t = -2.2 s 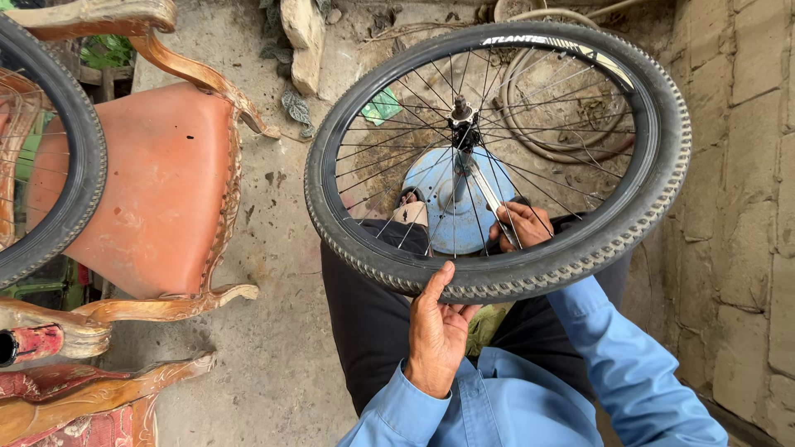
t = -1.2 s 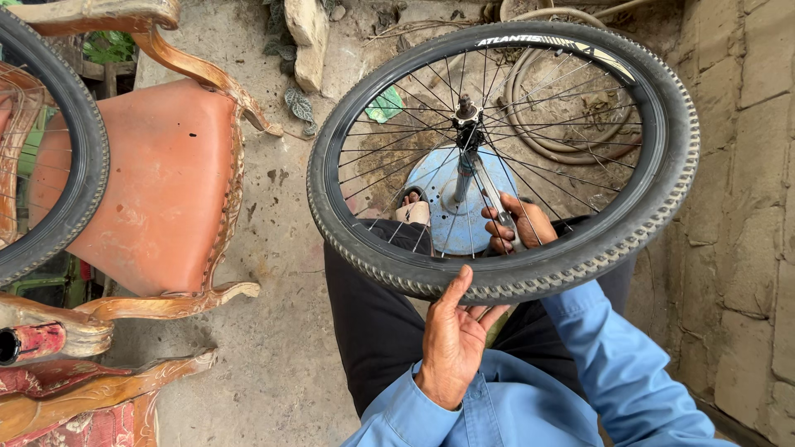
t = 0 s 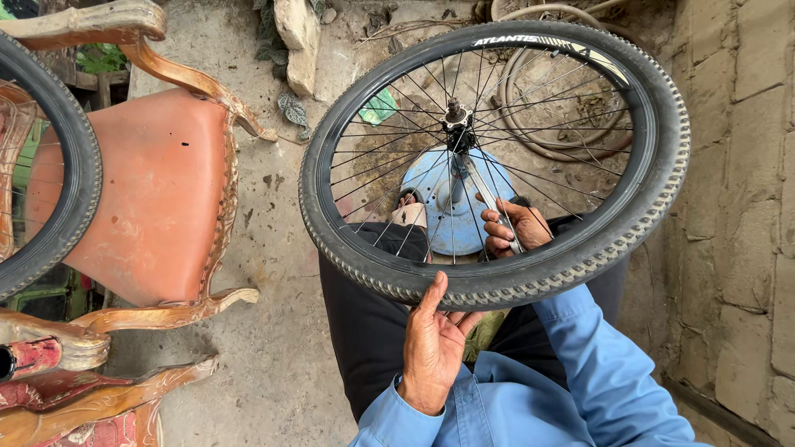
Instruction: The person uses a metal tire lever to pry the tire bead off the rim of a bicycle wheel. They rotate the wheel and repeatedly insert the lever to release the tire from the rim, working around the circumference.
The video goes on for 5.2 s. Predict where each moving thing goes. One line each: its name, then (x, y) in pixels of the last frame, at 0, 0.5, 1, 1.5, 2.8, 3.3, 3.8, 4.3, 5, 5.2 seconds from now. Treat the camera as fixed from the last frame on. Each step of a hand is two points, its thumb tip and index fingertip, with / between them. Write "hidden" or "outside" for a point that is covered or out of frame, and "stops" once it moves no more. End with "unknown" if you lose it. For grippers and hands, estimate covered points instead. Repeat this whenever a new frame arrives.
flat silver metal tire lever: (488, 201) (484, 199) (497, 282) (496, 280) (486, 275) (485, 275) (489, 273) (491, 210) (496, 200) (499, 203)
left hand: (436, 280)/(451, 268) (381, 274)/(401, 271) (343, 274)/(359, 266) (357, 275)/(385, 267) (364, 282)/(364, 271) (363, 305)/(346, 286) unknown
right hand: (499, 195)/(480, 195) (501, 208)/(484, 208) (503, 279)/(498, 281) (503, 270)/(493, 278) (487, 278)/(483, 277) (489, 278)/(483, 278) (495, 281)/(491, 279) (492, 226)/(499, 203) (509, 220)/(513, 199) (511, 223)/(514, 205)

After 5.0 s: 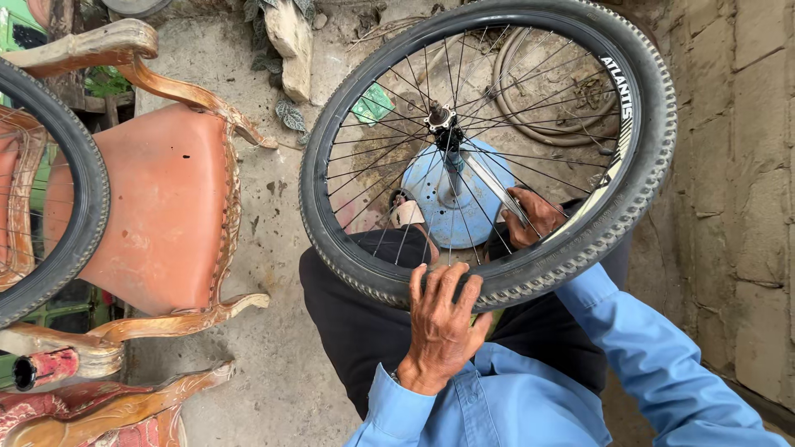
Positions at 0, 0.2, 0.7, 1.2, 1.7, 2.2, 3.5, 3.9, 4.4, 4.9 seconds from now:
flat silver metal tire lever: (496, 190) (499, 193) (492, 188) (495, 184) (501, 187) (501, 187) (499, 191) (502, 190) (501, 190) (506, 205)
left hand: (489, 313)/(478, 275) (487, 303)/(478, 271) (489, 294)/(477, 266) (500, 294)/(485, 267) (504, 296)/(490, 268) (506, 295)/(491, 268) (508, 294)/(495, 267) (509, 296)/(496, 268) (516, 298)/(503, 267) (453, 279)/(421, 251)
right hand: (509, 210)/(512, 188) (512, 212)/(514, 194) (507, 208)/(508, 188) (510, 204)/(509, 188) (527, 195)/(510, 181) (528, 185)/(502, 174) (490, 192)/(494, 185) (495, 193)/(498, 185) (500, 195)/(504, 188) (506, 212)/(509, 203)

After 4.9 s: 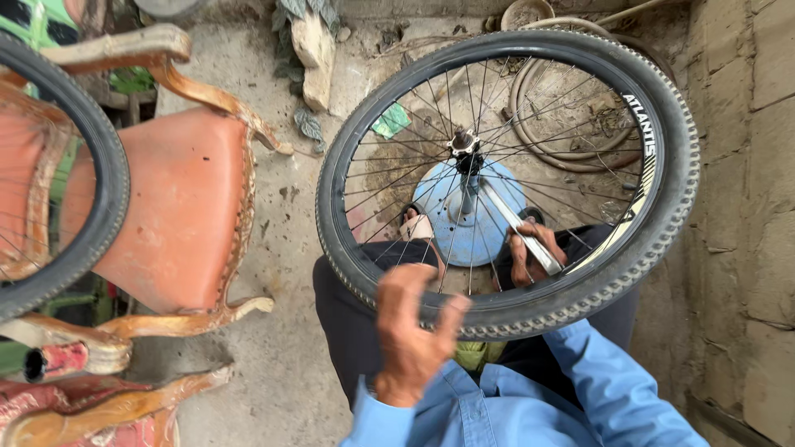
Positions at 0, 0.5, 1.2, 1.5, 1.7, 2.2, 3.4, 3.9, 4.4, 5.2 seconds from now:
black Atlantis bicycle wheel with knobby tire: (494, 176) (480, 186) (487, 180) (487, 180) (487, 180) (487, 184) (496, 169) (500, 159) (502, 148) (502, 148)
flat silver metal tire lever: (518, 227) (497, 254) (495, 248) (544, 218) (619, 238) (688, 91) (738, 41) (748, 45) (720, 63) (493, 211)
left hand: (465, 299)/(434, 269) (444, 157)/(425, 139) (280, 253)/(260, 247) (289, 269)/(277, 261) (286, 262)/(281, 253) (319, 202)/(335, 207) (289, 192)/(307, 194) (364, 233)/(392, 225) (407, 227)/(495, 226) (407, 229)/(504, 233)
right hand: (517, 234)/(521, 225) (500, 259)/(497, 244) (514, 262)/(500, 241) (541, 254)/(529, 243) (615, 241)/(603, 243) (686, 111)/(663, 129) (717, 86)/(704, 92) (720, 71)/(710, 79) (754, 102)/(697, 116) (521, 242)/(510, 233)

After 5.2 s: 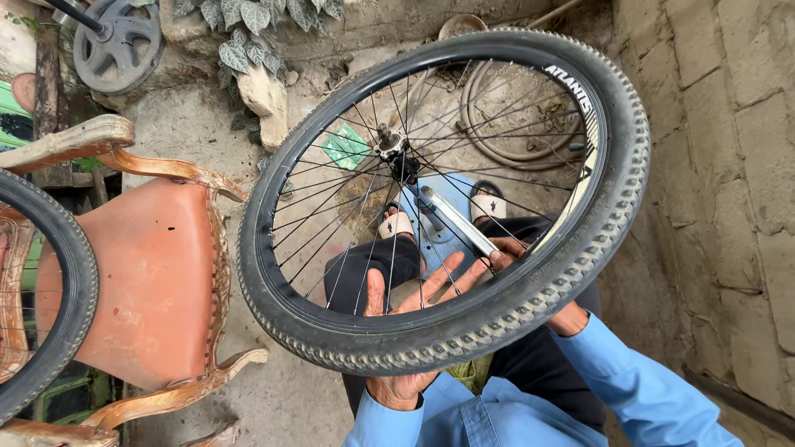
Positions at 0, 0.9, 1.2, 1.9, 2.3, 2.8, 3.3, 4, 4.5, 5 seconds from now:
black Atlantis bicycle wheel with knobby tire: (430, 190) (426, 192) (426, 192) (423, 188) (427, 183) (425, 185) (423, 182) (439, 177) (436, 184) (433, 177)
left hand: (372, 268)/(464, 256) (399, 273)/(480, 281) (408, 271)/(492, 263) (420, 272)/(482, 259) (425, 268)/(515, 268) (444, 267)/(493, 275) (418, 365)/(425, 303) (461, 389)/(457, 333) (472, 369)/(464, 321) (468, 366)/(463, 347)
right hand: (494, 252)/(482, 243) (475, 249)/(463, 230) (474, 252)/(468, 232) (476, 246)/(468, 236) (478, 248)/(465, 240) (490, 244)/(470, 238) (474, 248)/(469, 234) (494, 258)/(488, 260) (493, 246)/(483, 242) (477, 246)/(473, 239)

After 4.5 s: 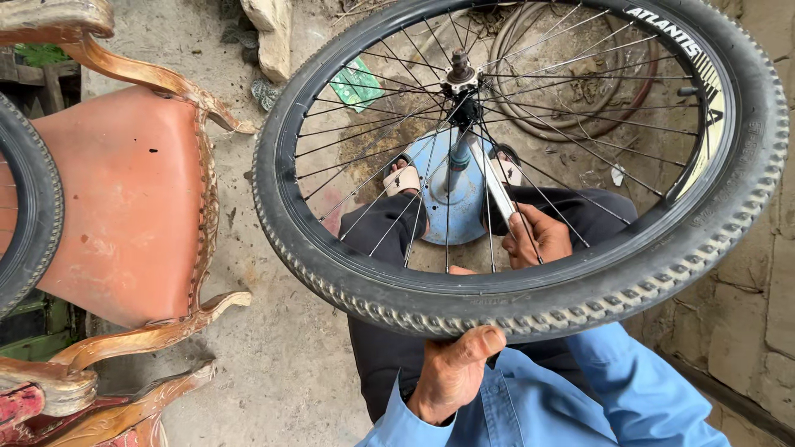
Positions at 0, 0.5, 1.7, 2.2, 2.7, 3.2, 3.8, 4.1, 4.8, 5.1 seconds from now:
black Atlantis bicycle wheel with knobby tire: (499, 142) (498, 134) (499, 140) (499, 136) (493, 137) (492, 150) (465, 171) (467, 185) (471, 214) (473, 220)
flat silver metal tire lever: (494, 187) (482, 184) (511, 181) (514, 175) (516, 168) (522, 191) (469, 189) (605, 177) (508, 205) (502, 216)
left hand: (491, 341)/(483, 290) (488, 337)/(482, 317) (502, 337)/(502, 284) (515, 329)/(513, 290) (535, 325)/(545, 285) (508, 334)/(507, 301) (416, 327)/(415, 304) (385, 312)/(385, 293) (376, 305)/(375, 289) (371, 310)/(372, 295)
right hand: (512, 215)/(500, 209) (496, 213)/(490, 205) (535, 206)/(524, 203) (538, 204)/(529, 195) (536, 202)/(539, 208) (532, 223)/(518, 218) (496, 214)/(494, 218) (577, 216)/(562, 215) (507, 238)/(495, 253) (506, 242)/(488, 251)

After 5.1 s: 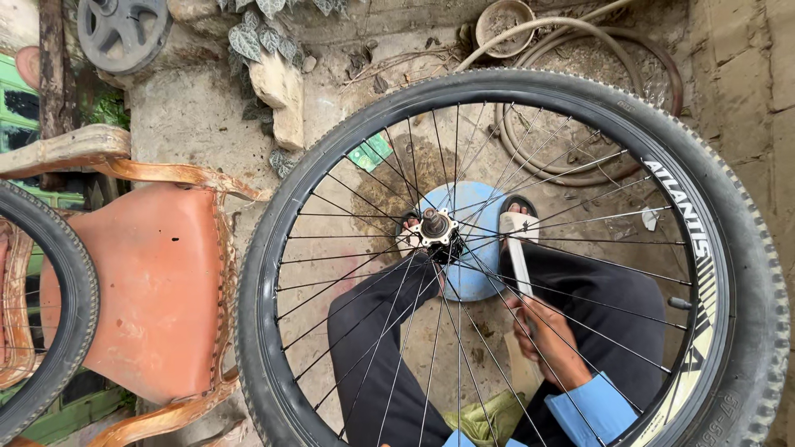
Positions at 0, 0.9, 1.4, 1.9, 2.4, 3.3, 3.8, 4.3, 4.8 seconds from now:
black Atlantis bicycle wheel with knobby tire: (487, 281) (503, 266) (501, 242) (509, 236) (497, 236) (480, 246) (482, 253) (482, 254) (487, 247)
flat silver metal tire lever: (520, 271) (618, 64) (674, 40) (728, 35) (767, 61) outside outside (794, 304) outside
left hand: (383, 383)/(386, 363) (391, 412)/(397, 385) (352, 409)/(356, 382) (355, 401)/(360, 372) (334, 382)/(354, 367) (274, 324)/(295, 329) (254, 297)/(272, 307) (249, 304)/(269, 311) (263, 308)/(283, 313)
right hand: (526, 300)/(509, 308) (619, 87)/(621, 131) (668, 87)/(669, 105) (712, 92)/(704, 105) (717, 113)/(710, 109) (755, 251)/(734, 241) (757, 334)/(737, 322) (764, 333)/(743, 319) (768, 355)/(745, 328)

